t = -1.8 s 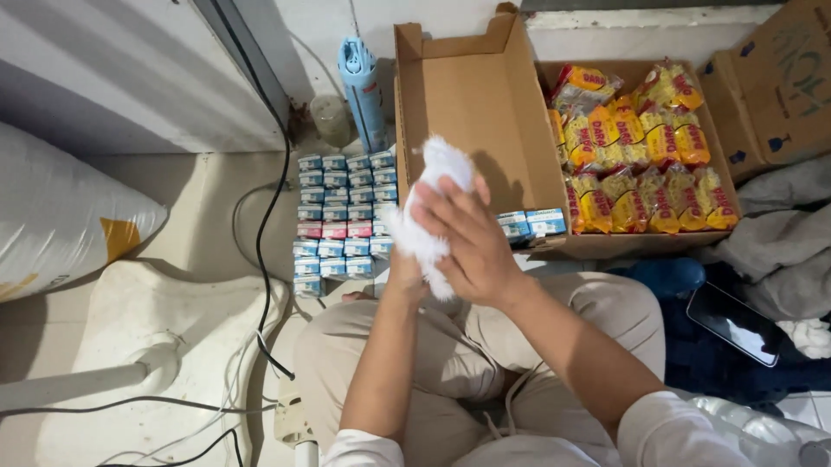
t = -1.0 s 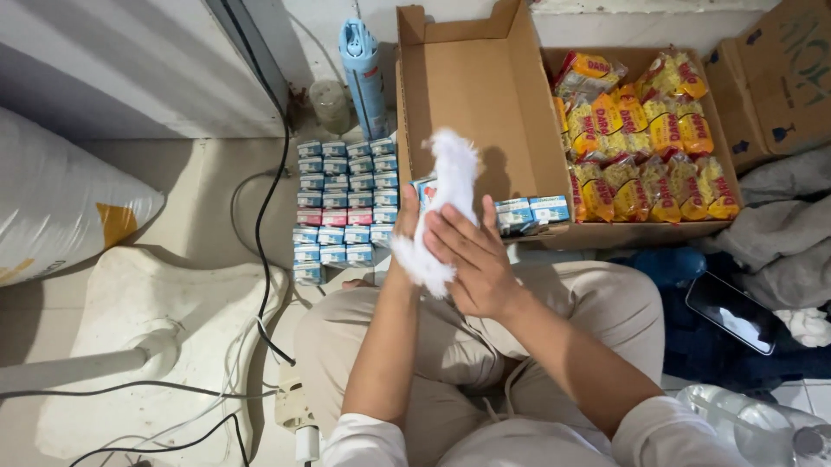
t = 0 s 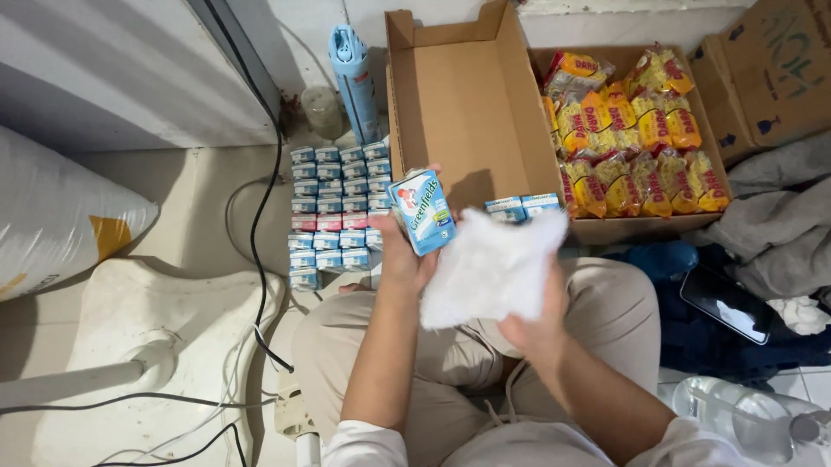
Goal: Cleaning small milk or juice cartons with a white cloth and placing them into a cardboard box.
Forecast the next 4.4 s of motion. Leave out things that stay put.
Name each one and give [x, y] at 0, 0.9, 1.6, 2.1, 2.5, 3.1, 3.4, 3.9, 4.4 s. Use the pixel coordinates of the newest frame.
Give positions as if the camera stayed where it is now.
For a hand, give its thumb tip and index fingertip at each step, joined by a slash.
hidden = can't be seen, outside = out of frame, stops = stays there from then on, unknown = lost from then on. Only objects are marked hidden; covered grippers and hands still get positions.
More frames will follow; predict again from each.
white fluffy cloth: [491, 269] [452, 214] [448, 220] [443, 224] [449, 228] [445, 223] [446, 224] [444, 233] [441, 208]
left hand: [364, 228]/[432, 172] [419, 199]/[429, 202] [414, 190]/[436, 177] [416, 193]/[440, 180] [424, 194]/[453, 180] [410, 195]/[429, 172] [406, 193]/[417, 167] [401, 191]/[426, 167] [396, 187]/[425, 168]
right hand: [482, 281]/[455, 278] [459, 256]/[449, 216] [475, 246]/[451, 209] [466, 251]/[447, 219] [466, 266]/[442, 237] [461, 267]/[434, 238] [458, 265]/[436, 241] [458, 271]/[437, 246] [447, 256]/[442, 216]

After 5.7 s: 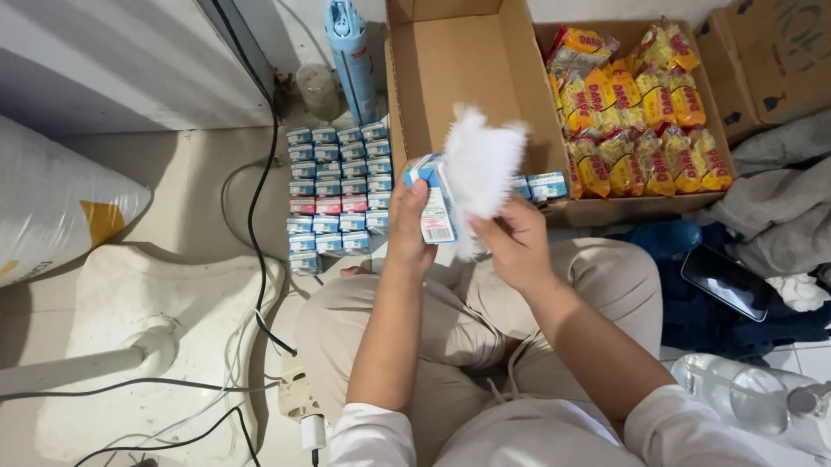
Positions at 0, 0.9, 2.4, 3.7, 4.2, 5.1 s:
white fluffy cloth: [480, 166] [489, 173] [505, 222] [478, 189] [460, 197] [471, 220]
small blue milk carton: [432, 200] [446, 202] [463, 199] [448, 225] [448, 236] [422, 201]
left hand: [421, 183]/[435, 166] [455, 197]/[446, 161] [493, 208]/[439, 172] [436, 228]/[452, 192] [473, 246]/[462, 191] [407, 197]/[404, 168]
right hand: [469, 220]/[467, 207] [470, 206]/[470, 203] [504, 205]/[502, 205] [496, 223]/[468, 207] [482, 213]/[470, 234] [470, 256]/[450, 264]

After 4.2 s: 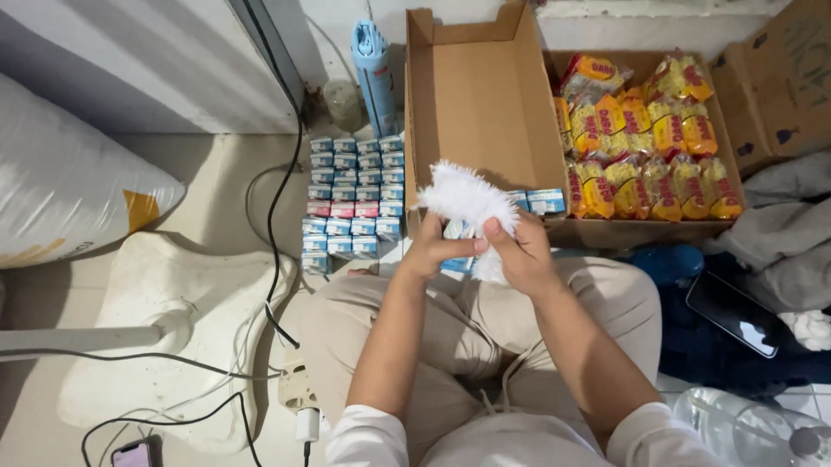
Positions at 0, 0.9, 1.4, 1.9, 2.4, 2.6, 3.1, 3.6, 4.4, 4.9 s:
white fluffy cloth: [470, 204] [480, 228] [490, 205] [510, 203] [446, 194] [446, 202] [451, 205] [457, 199] [495, 249] [510, 234]
small blue milk carton: [457, 243] [434, 207] [449, 217] [442, 229] [411, 215] [417, 223] [418, 223] [428, 224] [473, 190] [480, 199]
left hand: [481, 254]/[474, 201] [421, 202]/[420, 175] [439, 211]/[443, 188] [417, 204]/[442, 209] [393, 185]/[425, 182] [399, 194]/[431, 192] [402, 192]/[434, 192] [405, 197]/[432, 195] [494, 215]/[459, 173] [504, 231]/[475, 177]
right hand: [489, 219]/[478, 239] [476, 262]/[457, 269] [493, 255]/[470, 254] [547, 205]/[527, 204] [433, 262]/[427, 228] [436, 263]/[430, 229] [440, 260]/[435, 224] [448, 247]/[442, 212] [520, 220]/[489, 229] [546, 199]/[507, 184]

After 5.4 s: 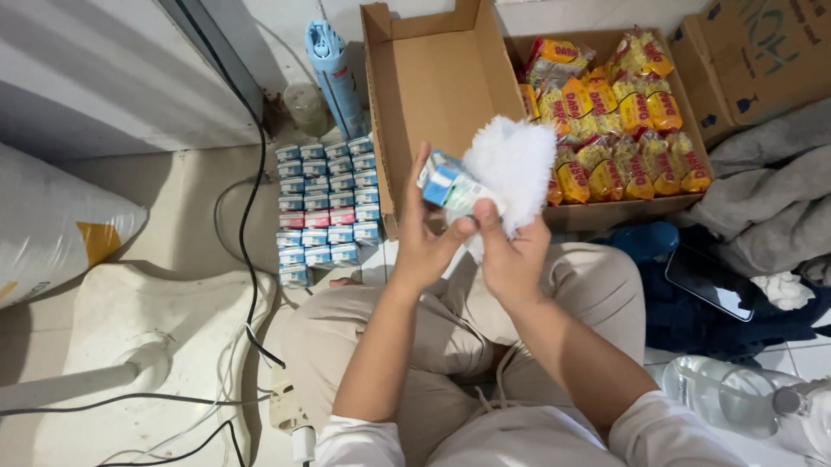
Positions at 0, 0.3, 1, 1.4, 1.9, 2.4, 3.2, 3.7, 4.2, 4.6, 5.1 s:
white fluffy cloth: [512, 171] [497, 205] [490, 190] [466, 199] [458, 209] [461, 179] [458, 215] [473, 189] [435, 203] [450, 223] [584, 249]
small blue milk carton: [454, 188] [431, 195] [431, 195] [421, 187] [418, 178] [441, 237] [403, 194] [419, 206] [397, 184] [394, 196] [410, 185]
left hand: [480, 224]/[425, 148] [457, 202]/[421, 153] [425, 201]/[423, 159] [418, 195]/[437, 180] [411, 179]/[413, 160] [456, 249]/[451, 184] [370, 169]/[408, 170] [397, 186]/[434, 163] [374, 179]/[413, 151] [356, 178]/[400, 168] [409, 192]/[379, 169]
right hand: [487, 204]/[489, 195] [490, 228]/[474, 219] [513, 206]/[494, 182] [442, 260]/[456, 273] [421, 265]/[462, 281] [448, 218]/[448, 217] [438, 256]/[445, 280] [452, 230]/[455, 252] [439, 244]/[433, 213] [467, 251]/[464, 239] [543, 237]/[618, 289]

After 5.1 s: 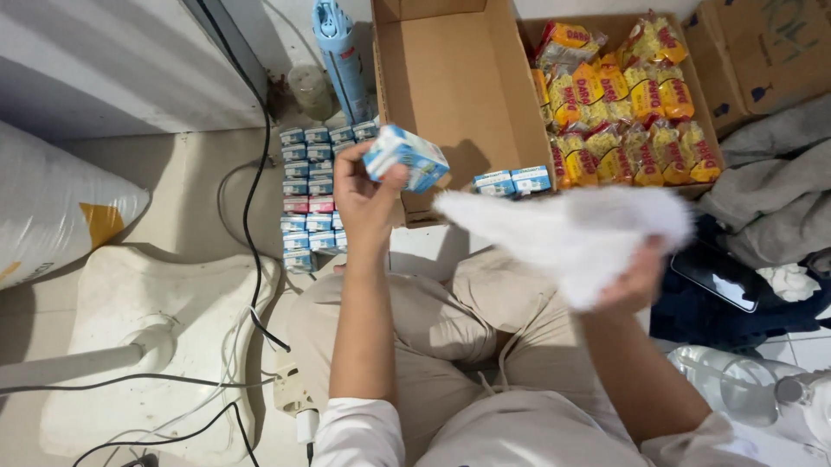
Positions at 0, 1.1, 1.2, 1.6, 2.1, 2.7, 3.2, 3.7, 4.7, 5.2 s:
white fluffy cloth: [584, 233] [729, 234] [728, 235] [722, 230] [715, 229] [720, 218] [715, 199] [656, 172] [531, 162] [521, 150]
small blue milk carton: [406, 160] [454, 196] [456, 195] [469, 204] [470, 197] [470, 197] [470, 197] [470, 197] hidden hidden
small blue milk carton: [296, 261] [296, 261] [296, 261] [296, 261] hidden hidden [297, 250] [285, 187] [492, 153] [477, 164]
left hand: [407, 171]/[377, 147] [443, 205]/[454, 156] [461, 204]/[439, 160] [445, 211]/[460, 184] [329, 161]/[330, 130] [326, 262]/[325, 233] [314, 257]/[277, 237] [277, 199]/[234, 162] [488, 180]/[473, 132] [473, 190]/[456, 139]
right hand: [543, 221]/[617, 274] outside/[798, 191] [820, 236]/[792, 201] [823, 238]/[794, 192] [816, 236]/[786, 192] [827, 224]/[797, 174] [797, 207]/[789, 176] [711, 194]/[699, 160] [553, 188]/[521, 171] [528, 194]/[508, 155]

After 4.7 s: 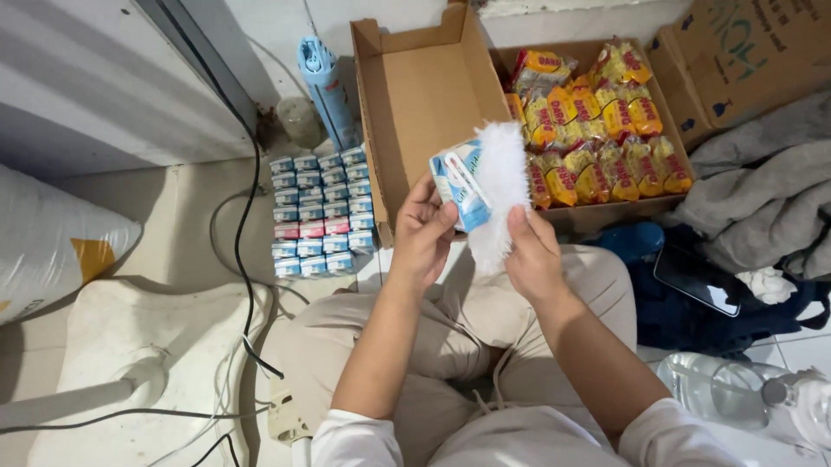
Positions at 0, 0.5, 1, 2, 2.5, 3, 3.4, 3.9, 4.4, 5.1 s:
white fluffy cloth: [500, 192] [486, 184] [477, 199] [506, 196] [474, 168] [464, 209] [463, 203] [484, 198] [476, 217] [468, 198]
small blue milk carton: [462, 185] [449, 196] [439, 193] [427, 201] [441, 207] [423, 190] [423, 193] [448, 214] [429, 191] [437, 198]
left hand: [461, 211]/[445, 166] [448, 221]/[429, 173] [434, 216]/[420, 167] [411, 214]/[407, 166] [429, 216]/[422, 170] [419, 204]/[401, 162] [420, 205]/[402, 165] [456, 228]/[442, 179] [414, 204]/[402, 170] [434, 210]/[426, 170]
right hand: [522, 216]/[491, 201] [495, 224]/[474, 189] [485, 232]/[466, 197] [555, 199]/[529, 171] [498, 209]/[466, 180] [479, 233]/[456, 203] [473, 236]/[448, 210] [490, 234]/[462, 220] [488, 248]/[470, 255] [480, 231]/[455, 198]

